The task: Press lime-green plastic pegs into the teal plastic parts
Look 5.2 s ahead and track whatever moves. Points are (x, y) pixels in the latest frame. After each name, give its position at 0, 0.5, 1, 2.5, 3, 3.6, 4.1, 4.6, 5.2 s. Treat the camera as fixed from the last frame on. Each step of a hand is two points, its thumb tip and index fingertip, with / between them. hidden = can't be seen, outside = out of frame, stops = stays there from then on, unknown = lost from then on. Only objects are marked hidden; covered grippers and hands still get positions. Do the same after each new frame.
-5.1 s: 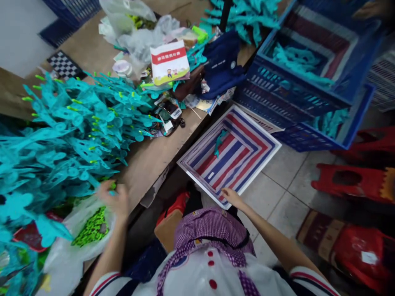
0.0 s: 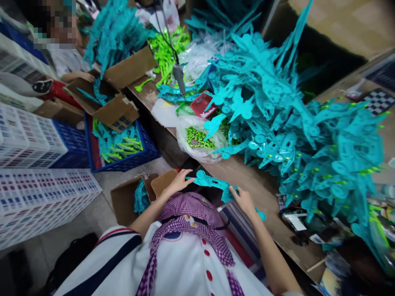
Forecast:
teal plastic bow-shaped part: (227, 192) (245, 182) (238, 174) (240, 172) (233, 174) stops
lime-green plastic peg: hidden hidden hidden hidden hidden hidden (188, 148) (203, 167) (254, 208)
left hand: (192, 178)/(192, 171) (218, 167)/(217, 166) (203, 178)/(207, 177) (207, 149)/(213, 153) (197, 175)/(198, 175) (198, 142)/(202, 140) (195, 140)/(196, 136) (213, 154)/(215, 154) unknown
right hand: (230, 187)/(232, 193) (247, 176)/(251, 179) (239, 174)/(242, 172) (224, 183)/(227, 177) (219, 174)/(225, 171) (207, 182)/(208, 179) (195, 144)/(196, 142) (204, 162)/(207, 159) (261, 209)/(262, 207)

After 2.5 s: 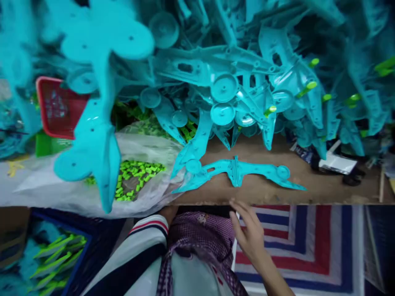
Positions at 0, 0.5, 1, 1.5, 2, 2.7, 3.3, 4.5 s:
teal plastic bow-shaped part: (235, 170) (228, 180) (231, 179) (231, 179) (231, 179) (228, 171) (225, 165) (229, 170)
lime-green plastic peg: hidden hidden hidden (89, 269) outside (338, 243) hidden hidden
left hand: (162, 177)/(177, 173) (183, 229)/(186, 223) (138, 182)/(141, 173) (109, 209)/(109, 192) (165, 212)/(170, 214) unknown
right hand: (230, 211)/(226, 199) (211, 198)/(214, 185) (207, 244)/(204, 234) (109, 227)/(111, 214) (157, 281)/(160, 254) (322, 212)/(310, 197) (298, 196)/(291, 188) (286, 195)/(277, 187)

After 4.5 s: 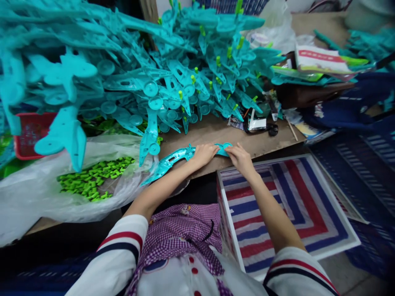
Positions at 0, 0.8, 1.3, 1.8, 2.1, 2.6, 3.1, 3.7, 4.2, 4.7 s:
teal plastic bow-shaped part: (191, 152) (187, 161) (190, 156) (201, 158) (203, 159) (204, 158) (205, 157) (210, 148) outside hidden
lime-green plastic peg: hidden hidden hidden (171, 164) hidden hidden hidden (181, 134) outside hidden
left hand: (219, 149)/(217, 150) (153, 167)/(165, 155) (155, 190)/(153, 179) (162, 178)/(161, 173) (163, 177)/(163, 174) (163, 178)/(164, 175) (163, 177)/(162, 176) (141, 149)/(143, 144) (175, 194)/(177, 189) (147, 217)/(152, 214)
right hand: (229, 151)/(225, 150) (155, 178)/(154, 177) (171, 162)/(172, 161) (171, 170)/(170, 166) (171, 171)/(170, 169) (171, 173)/(173, 175) (171, 171)/(171, 175) (226, 160)/(227, 152) outside/(294, 34) outside

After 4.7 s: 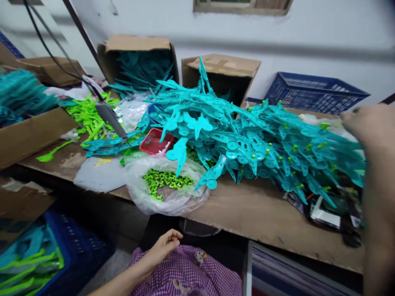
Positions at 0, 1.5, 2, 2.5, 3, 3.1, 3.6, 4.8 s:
teal plastic bow-shaped part: hidden (258, 223) (245, 203) (245, 203) (245, 203) (245, 203) (249, 204) (250, 203)
handful of lime-green pegs: hidden hidden (163, 184) (163, 189) (166, 211) (186, 219) hidden hidden
left hand: (183, 237)/(181, 237) (178, 182)/(176, 178) (168, 172)/(169, 175) (168, 178)/(167, 182) (177, 202)/(177, 204) (194, 207)/(194, 208) (209, 203)/(212, 202) (211, 205)/(212, 204)
right hand: (309, 99)/(321, 106) (298, 269)/(301, 249) (217, 224)/(216, 217) (165, 179)/(167, 179) (216, 193)/(218, 193) (215, 191)/(217, 195) (218, 197)/(219, 201) (217, 201)/(218, 204)

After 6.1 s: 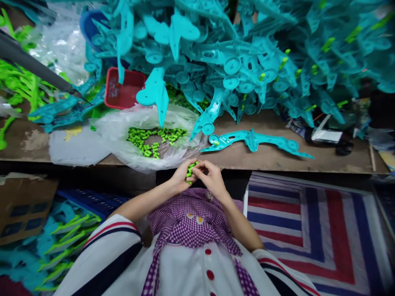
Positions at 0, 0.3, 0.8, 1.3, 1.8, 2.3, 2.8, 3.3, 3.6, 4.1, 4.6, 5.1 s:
teal plastic bow-shaped part: (252, 140) (252, 140) (252, 140) (258, 136) (250, 139) (250, 137) (249, 139) (251, 140) (286, 149) outside hidden hidden
handful of lime-green pegs: (191, 171) (201, 165) (251, 152) hidden hidden hidden hidden (250, 141) (210, 166) (202, 179) (187, 187) (180, 187)
lime-green plastic peg: (215, 143) (215, 143) (215, 143) (215, 143) (215, 143) (215, 143) (215, 143) (213, 141) (243, 135) hidden hidden hidden
lime-green plastic peg: hidden hidden hidden (314, 146) hidden hidden hidden (296, 152) (343, 186) hidden hidden hidden
left hand: (198, 159)/(199, 162) (205, 151)/(207, 154) (260, 140)/(259, 145) (262, 140)/(260, 140) (252, 144)/(249, 143) (251, 144)/(249, 144) (251, 144)/(248, 144) (254, 141)/(256, 141) (224, 166)/(224, 170) (213, 170)/(211, 173) (197, 176)/(198, 180) (188, 173)/(191, 177)
right hand: (194, 169)/(194, 170) (202, 164)/(202, 163) (267, 148)/(267, 147) (323, 147)/(321, 150) (302, 147)/(299, 151) (296, 148)/(293, 152) (286, 150)/(288, 155) (290, 159)/(295, 149) (329, 183)/(345, 180) outside (323, 85)/(319, 75) (202, 40)/(194, 35)

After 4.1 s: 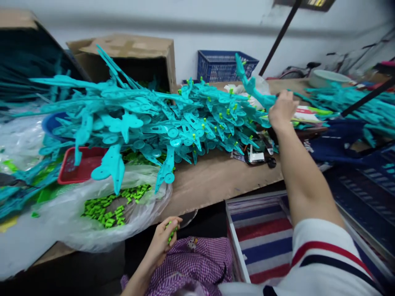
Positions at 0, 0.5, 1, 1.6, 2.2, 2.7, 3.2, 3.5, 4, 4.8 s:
teal plastic bow-shaped part: hidden hidden hidden (124, 99) (134, 150) (205, 189) (210, 183) (222, 195) (238, 230) (218, 185)
handful of lime-green pegs: (171, 234) (159, 250) (151, 253) (136, 267) (114, 221) (140, 243) (160, 248) (163, 249) (175, 241) (184, 192)
left hand: (179, 219)/(181, 222) (166, 232)/(171, 236) (156, 232)/(164, 235) (141, 248)/(148, 253) (111, 210)/(123, 210) (145, 228)/(150, 227) (165, 235)/(169, 237) (170, 234)/(174, 237) (182, 226)/(184, 229) (182, 182)/(182, 181)
right hand: (276, 101)/(279, 99) (218, 144)/(214, 139) (135, 141)/(131, 137) (149, 101)/(151, 99) (150, 127)/(143, 117) (213, 194)/(209, 190) (197, 187)/(198, 181) (207, 208)/(210, 196) (257, 252)/(248, 223) (188, 206)/(186, 198)

